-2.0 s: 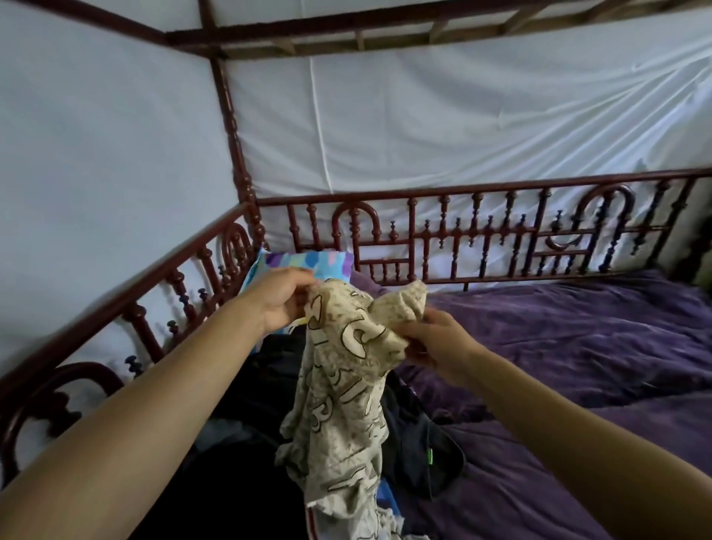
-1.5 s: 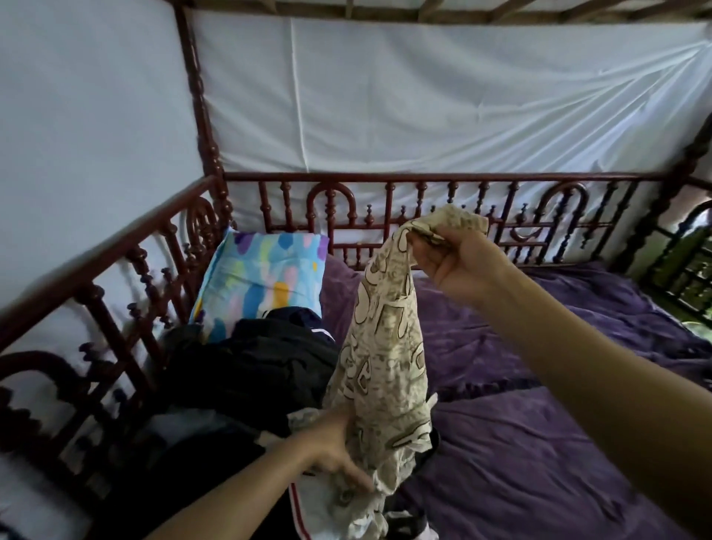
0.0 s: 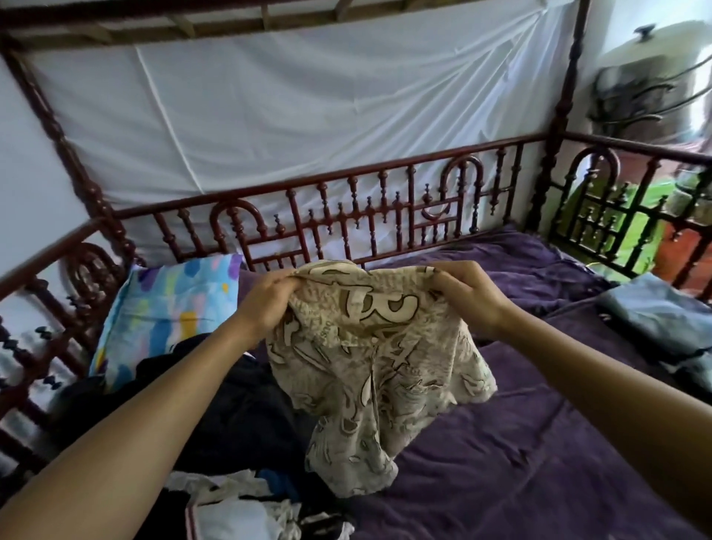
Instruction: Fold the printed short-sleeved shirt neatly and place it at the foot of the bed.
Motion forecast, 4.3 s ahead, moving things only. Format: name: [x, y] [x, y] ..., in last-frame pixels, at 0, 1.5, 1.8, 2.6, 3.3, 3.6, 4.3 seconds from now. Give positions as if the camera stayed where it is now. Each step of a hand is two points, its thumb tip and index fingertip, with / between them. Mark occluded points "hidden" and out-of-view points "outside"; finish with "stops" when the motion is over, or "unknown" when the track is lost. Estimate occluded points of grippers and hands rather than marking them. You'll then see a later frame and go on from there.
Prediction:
beige letter-print short-sleeved shirt: [373, 367] [282, 360] [308, 367] [564, 400] [582, 414] [568, 430] [543, 407]
left hand: [303, 276]/[320, 284] [266, 280]/[250, 276] [313, 281]/[307, 279] [561, 309]/[564, 311] [484, 384]/[481, 388] [452, 404]/[443, 404] [448, 386]/[426, 386]
right hand: [426, 279]/[424, 296] [389, 355]/[380, 368] [408, 378]/[434, 404] [707, 431]/[701, 454] [577, 363]/[573, 366] [537, 363]/[531, 354] [512, 362]/[505, 345]

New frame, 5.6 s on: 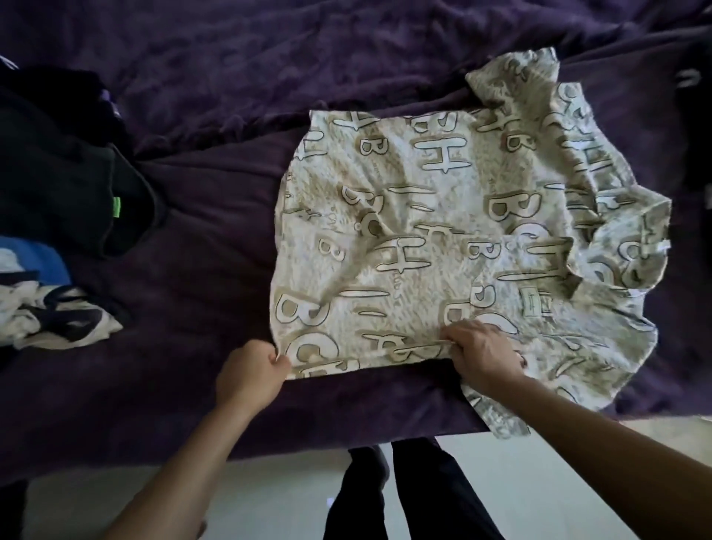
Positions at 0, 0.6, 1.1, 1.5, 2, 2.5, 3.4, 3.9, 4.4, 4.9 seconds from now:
beige letter-print short-sleeved shirt: [451, 239] [457, 257] [492, 258] [503, 251] [503, 260] [489, 287] [472, 197] [475, 192] [460, 198] [470, 188]
left hand: [282, 352]/[265, 373] [510, 426]/[495, 401] [527, 424]/[518, 411] [458, 331]/[457, 332] [309, 347]/[301, 370] [280, 392]/[285, 399] [350, 158]/[331, 140] [400, 206]/[388, 186] [501, 204]/[517, 177] [454, 120]/[454, 115]
right hand: [455, 349]/[447, 339] [636, 315]/[646, 290] [676, 318]/[680, 286] [589, 382]/[578, 365] [579, 359]/[585, 361] [667, 380]/[636, 355] [542, 95]/[557, 72] [549, 73]/[558, 75] [535, 86]/[564, 64] [617, 185]/[588, 185]

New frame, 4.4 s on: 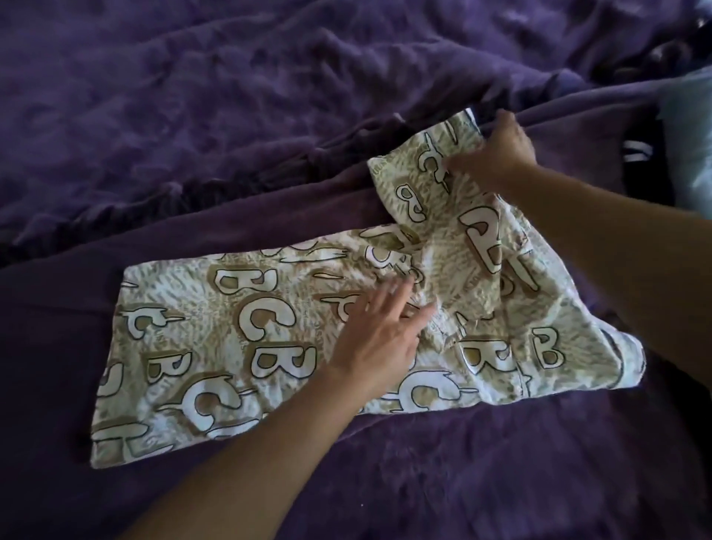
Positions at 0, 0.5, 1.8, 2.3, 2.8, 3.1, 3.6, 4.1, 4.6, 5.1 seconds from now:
beige letter-print short-sleeved shirt: [362, 317] [377, 330] [459, 396] [258, 375] [264, 357] [237, 389] [54, 432] [84, 403] [92, 391] [142, 460]
left hand: [411, 333]/[429, 296] [333, 236]/[336, 223] [341, 258]/[362, 272] [330, 411]/[332, 369] [302, 408]/[315, 358] [304, 405]/[308, 361] [44, 517]/[55, 486] [169, 344]/[146, 300] [163, 303]/[149, 261] [208, 338]/[187, 326]
right hand: [448, 164]/[485, 131] [550, 318]/[515, 318] [474, 356]/[463, 293] [355, 336]/[350, 295] [418, 298]/[456, 274] [369, 320]/[384, 309] [95, 390]/[124, 352] [207, 313]/[215, 267] [219, 334]/[263, 284] [271, 428]/[274, 371]

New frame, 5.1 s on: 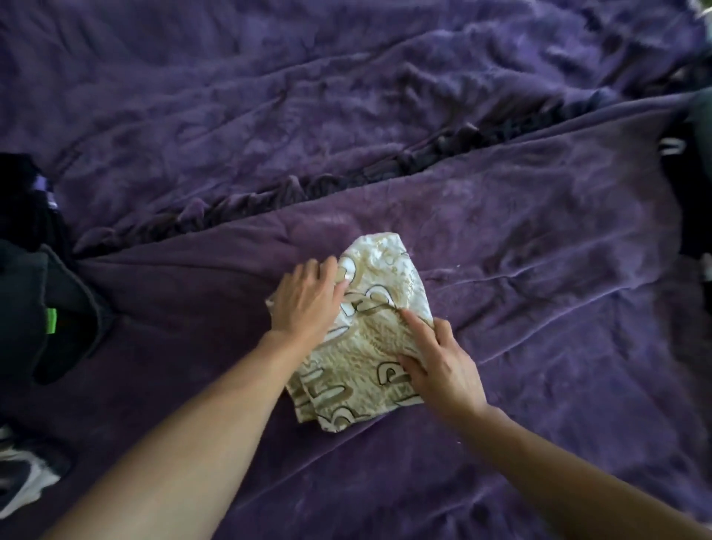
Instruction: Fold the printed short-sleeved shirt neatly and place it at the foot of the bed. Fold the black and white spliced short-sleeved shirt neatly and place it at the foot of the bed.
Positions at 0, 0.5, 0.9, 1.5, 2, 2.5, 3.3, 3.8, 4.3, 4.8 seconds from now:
beige letter-print short-sleeved shirt: [358, 332] [610, 356] outside outside outside outside stops
left hand: [341, 287]/[324, 277] [613, 325]/[594, 311] outside outside outside outside/[701, 538] unknown
right hand: [396, 359]/[402, 309] [701, 402]/[703, 334] outside outside outside outside outside outside outside outside

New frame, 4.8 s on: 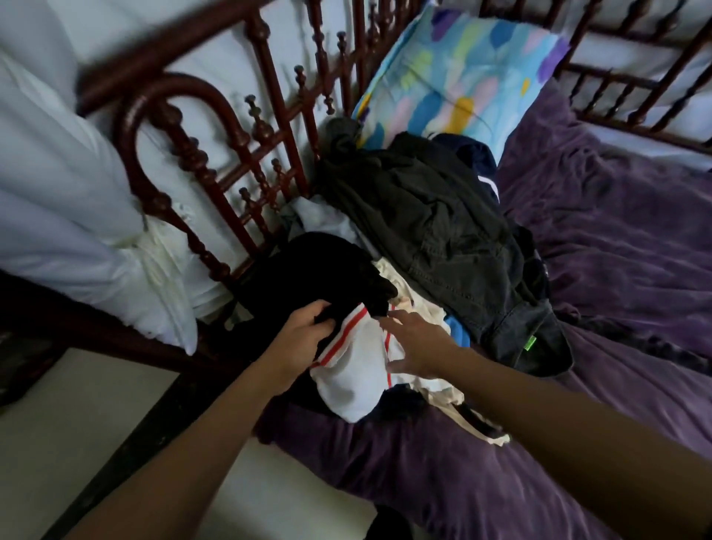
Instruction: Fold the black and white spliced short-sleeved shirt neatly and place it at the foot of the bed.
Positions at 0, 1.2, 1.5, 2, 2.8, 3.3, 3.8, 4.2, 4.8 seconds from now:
black and white number 23 jersey: [328, 323] [501, 312] [550, 347] [509, 319] [493, 337] [550, 397] [695, 499] outside outside
left hand: [334, 321]/[352, 315] outside/[700, 291] outside outside [480, 130]/[509, 138] outside outside outside [673, 411]/[664, 387]
right hand: [391, 363]/[378, 321] outside outside [680, 423]/[683, 428] outside outside outside outside outside

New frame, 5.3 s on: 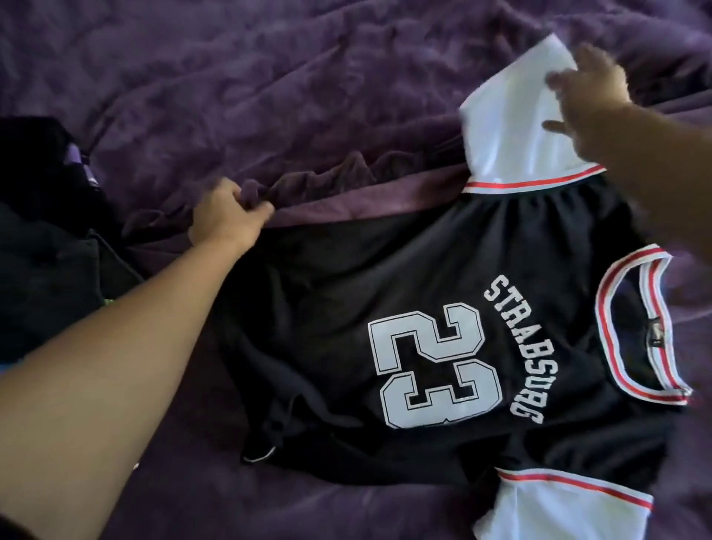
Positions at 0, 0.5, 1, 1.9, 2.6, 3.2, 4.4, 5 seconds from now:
black and white number 23 jersey: [445, 351] [442, 343] [443, 352] [436, 393] [437, 400] [450, 382] [429, 267] [418, 278]
left hand: [271, 203]/[249, 198] [251, 207]/[229, 195] [260, 472]/[259, 476] [353, 492]/[350, 465] outside/[325, 524] [258, 459]/[264, 436] [343, 269]/[333, 238] [365, 263]/[359, 229]
right hand: [545, 80]/[562, 55] [462, 259]/[462, 208] [484, 479]/[451, 433] [612, 456]/[607, 460] outside [648, 378]/[653, 354] [515, 120]/[530, 124] [608, 273]/[568, 267]

